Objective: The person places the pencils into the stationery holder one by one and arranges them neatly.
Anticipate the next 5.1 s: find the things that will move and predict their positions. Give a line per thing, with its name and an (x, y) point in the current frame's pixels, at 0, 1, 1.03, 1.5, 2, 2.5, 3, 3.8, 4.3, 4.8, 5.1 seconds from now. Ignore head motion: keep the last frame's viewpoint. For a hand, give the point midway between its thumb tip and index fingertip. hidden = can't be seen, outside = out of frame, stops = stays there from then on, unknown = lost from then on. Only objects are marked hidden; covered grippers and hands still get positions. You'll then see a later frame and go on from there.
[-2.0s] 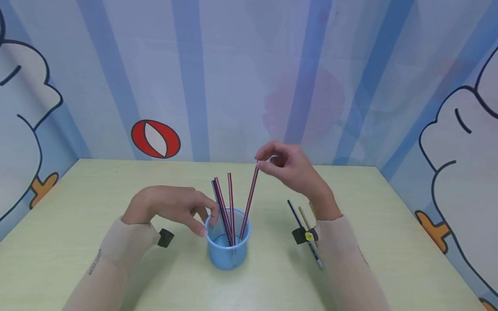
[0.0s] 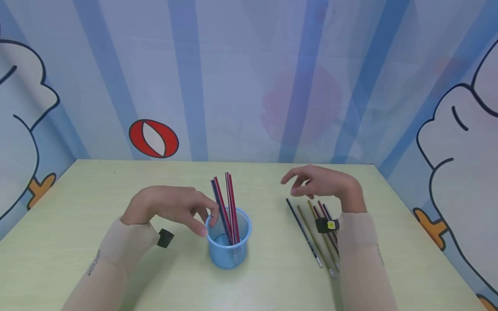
dark blue striped pencil: (304, 232) (304, 232) (304, 232) (304, 232) (297, 230) (291, 228) (280, 214) (267, 184) (259, 182) (245, 201) (240, 205)
right hand: (283, 187) (293, 200) (293, 201) (284, 201) (277, 202) (268, 197) (264, 178) (275, 149) (272, 148) (247, 169) (240, 175)

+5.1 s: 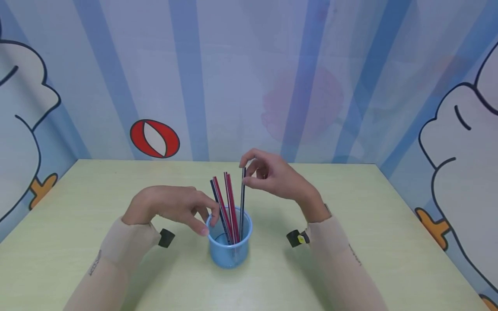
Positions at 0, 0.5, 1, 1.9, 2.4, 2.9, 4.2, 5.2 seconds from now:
yellow pencil: (314, 233) (314, 233) (314, 233) (314, 233) (314, 233) (314, 233) (304, 235) (299, 232)
right hand: (242, 175) (233, 181) (255, 176) (288, 185) (298, 193) (301, 199) (281, 206) (274, 191)

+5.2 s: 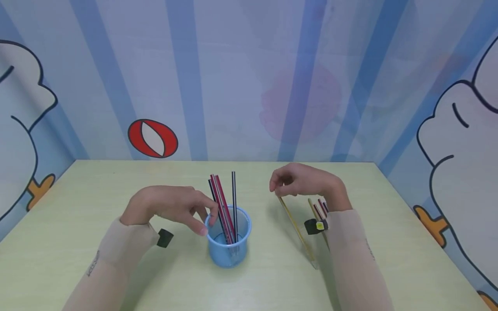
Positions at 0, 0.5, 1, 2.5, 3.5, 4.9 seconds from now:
yellow pencil: (297, 231) (269, 219) (259, 196) (240, 212) stops
right hand: (273, 190) (273, 177) (284, 159) (247, 183) (275, 171) (299, 194)

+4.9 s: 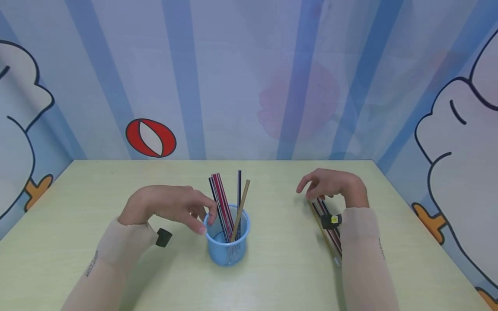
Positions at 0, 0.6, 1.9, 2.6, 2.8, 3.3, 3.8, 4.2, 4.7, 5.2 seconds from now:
yellow pencil: (324, 233) (324, 233) (313, 228) (309, 224) (306, 221) (301, 216) (291, 214) (273, 198) (267, 189) (256, 199)
right hand: (298, 192) (296, 197) (287, 199) (281, 189) (279, 186) (277, 181) (278, 176) (285, 163) (293, 151) (277, 161)

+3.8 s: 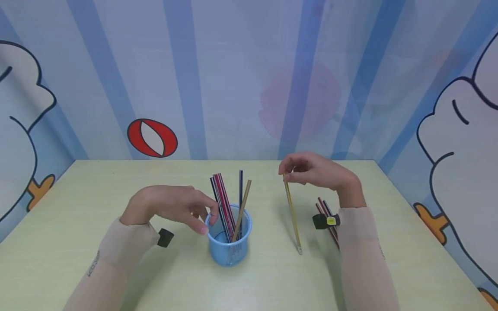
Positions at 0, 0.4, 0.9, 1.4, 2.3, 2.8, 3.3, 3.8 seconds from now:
yellow pencil: (293, 214) (275, 198) (269, 189) (258, 199) (243, 208) (236, 210) stops
right hand: (280, 176) (287, 163) (294, 151) (278, 161) (250, 178) (244, 179) (259, 173) (277, 178)

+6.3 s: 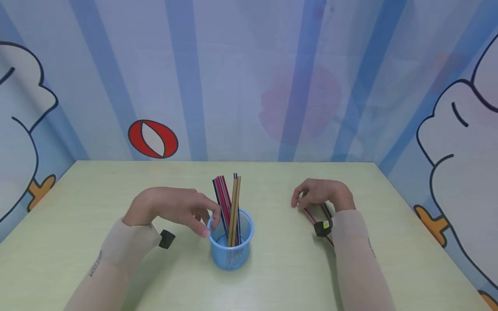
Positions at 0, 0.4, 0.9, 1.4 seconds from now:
red striped pencil: (321, 231) (317, 225) (307, 214) (284, 201)
right hand: (292, 203) (290, 190) (293, 178) (299, 169)

